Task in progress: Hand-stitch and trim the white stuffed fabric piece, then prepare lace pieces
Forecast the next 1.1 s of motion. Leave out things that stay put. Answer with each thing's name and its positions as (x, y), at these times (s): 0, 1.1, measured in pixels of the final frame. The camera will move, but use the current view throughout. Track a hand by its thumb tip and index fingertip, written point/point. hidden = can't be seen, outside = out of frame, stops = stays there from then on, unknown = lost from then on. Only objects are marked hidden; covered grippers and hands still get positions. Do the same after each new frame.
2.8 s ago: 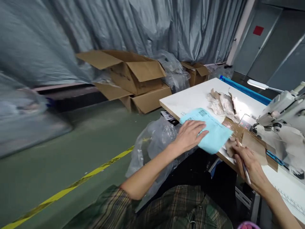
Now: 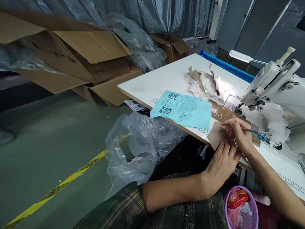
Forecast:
left hand: (235, 155)/(237, 146) (219, 147)/(220, 145)
right hand: (232, 121)/(228, 126) (235, 128)/(233, 135)

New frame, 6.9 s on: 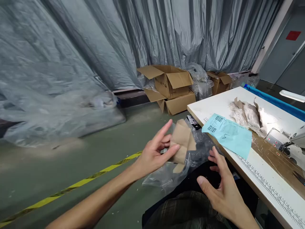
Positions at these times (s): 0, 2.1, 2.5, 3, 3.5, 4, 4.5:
brown cardboard pattern piece: (182, 142) (266, 162) (257, 159) (250, 161) (251, 154) (250, 156) (251, 157)
clear plastic trash bag: (174, 170) (179, 153) (171, 146) (201, 148) stops
left hand: (178, 147)/(176, 123) (184, 172)/(176, 181) (168, 139)/(160, 153) (243, 122)/(246, 99) (254, 126)/(258, 116) (255, 114)/(256, 114) unknown
right hand: (201, 177)/(211, 148) (259, 173)/(264, 157) (258, 173)/(261, 158) (253, 174)/(256, 160) (257, 168)/(256, 158) (253, 175)/(258, 161) (249, 177)/(256, 160)

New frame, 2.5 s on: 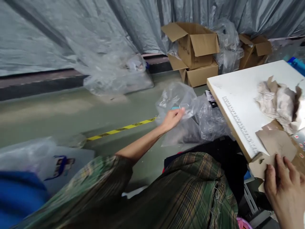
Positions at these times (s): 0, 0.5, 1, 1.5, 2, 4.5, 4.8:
brown cardboard pattern piece: (273, 153) (264, 152) (267, 146) (266, 148) (265, 149) (269, 149) (268, 147)
clear plastic trash bag: (188, 118) (216, 132) stops
bunch of brown cardboard scraps: (273, 85) (273, 85) (275, 87) (280, 87) hidden (190, 124) hidden
left hand: (186, 110)/(178, 120) (272, 111)/(290, 81) (281, 117)/(293, 107) (291, 104)/(291, 105) unknown
right hand: (268, 165)/(276, 153) (262, 164)/(270, 153) (269, 161)/(271, 152) (262, 166)/(273, 155) (257, 165)/(271, 153) (258, 167)/(276, 153) (258, 167)/(269, 153)

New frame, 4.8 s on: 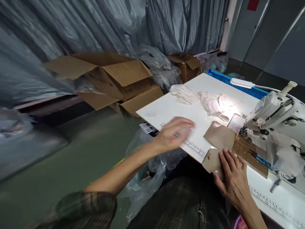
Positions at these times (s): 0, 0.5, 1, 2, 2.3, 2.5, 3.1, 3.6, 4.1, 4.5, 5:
brown cardboard pattern piece: (217, 148) (224, 140) (226, 136) (232, 133) (231, 133) (231, 133) (237, 115) (240, 113) (243, 109) (247, 114) (243, 117)
right hand: (216, 170)/(218, 153) (227, 151)/(223, 146) (229, 148)/(225, 143) (236, 144)/(232, 140) (239, 147)/(233, 140) (240, 147)/(233, 140) (240, 148)/(235, 134) (239, 147)/(235, 135) (239, 146)/(235, 137) stops

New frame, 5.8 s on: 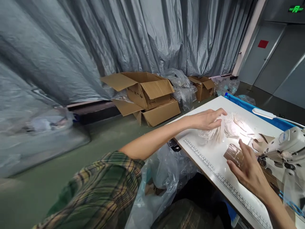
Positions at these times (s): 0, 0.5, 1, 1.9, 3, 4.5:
white lace fabric bundle: (212, 132) (233, 172) (235, 179) (242, 181) (242, 196) (246, 204)
left hand: (220, 121)/(225, 116) (236, 149)/(235, 149) (240, 167)/(247, 162) (242, 166)/(253, 159) (258, 188)/(255, 190) (248, 184)/(251, 187)
right hand: (230, 160)/(237, 139) (246, 171)/(239, 171) (243, 170)/(242, 163) (253, 167)/(249, 165) (251, 184)/(249, 179) (252, 182)/(257, 186)

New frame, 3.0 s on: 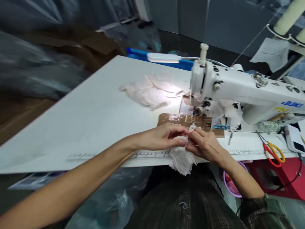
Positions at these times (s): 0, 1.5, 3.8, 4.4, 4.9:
white lace fabric bundle: (183, 155) (192, 155) (195, 153) (192, 154) (192, 155)
red and yellow handled scissors: (271, 150) (271, 150) (246, 161) (211, 152) (213, 152)
left hand: (187, 142)/(190, 142) (188, 140)/(191, 141) (193, 145)/(193, 142) (192, 147)/(193, 145) (192, 148)/(193, 145)
right hand: (186, 140)/(185, 137) (191, 136)/(195, 136) (229, 154)/(229, 143) (209, 149)/(211, 144) (211, 149)/(213, 145)

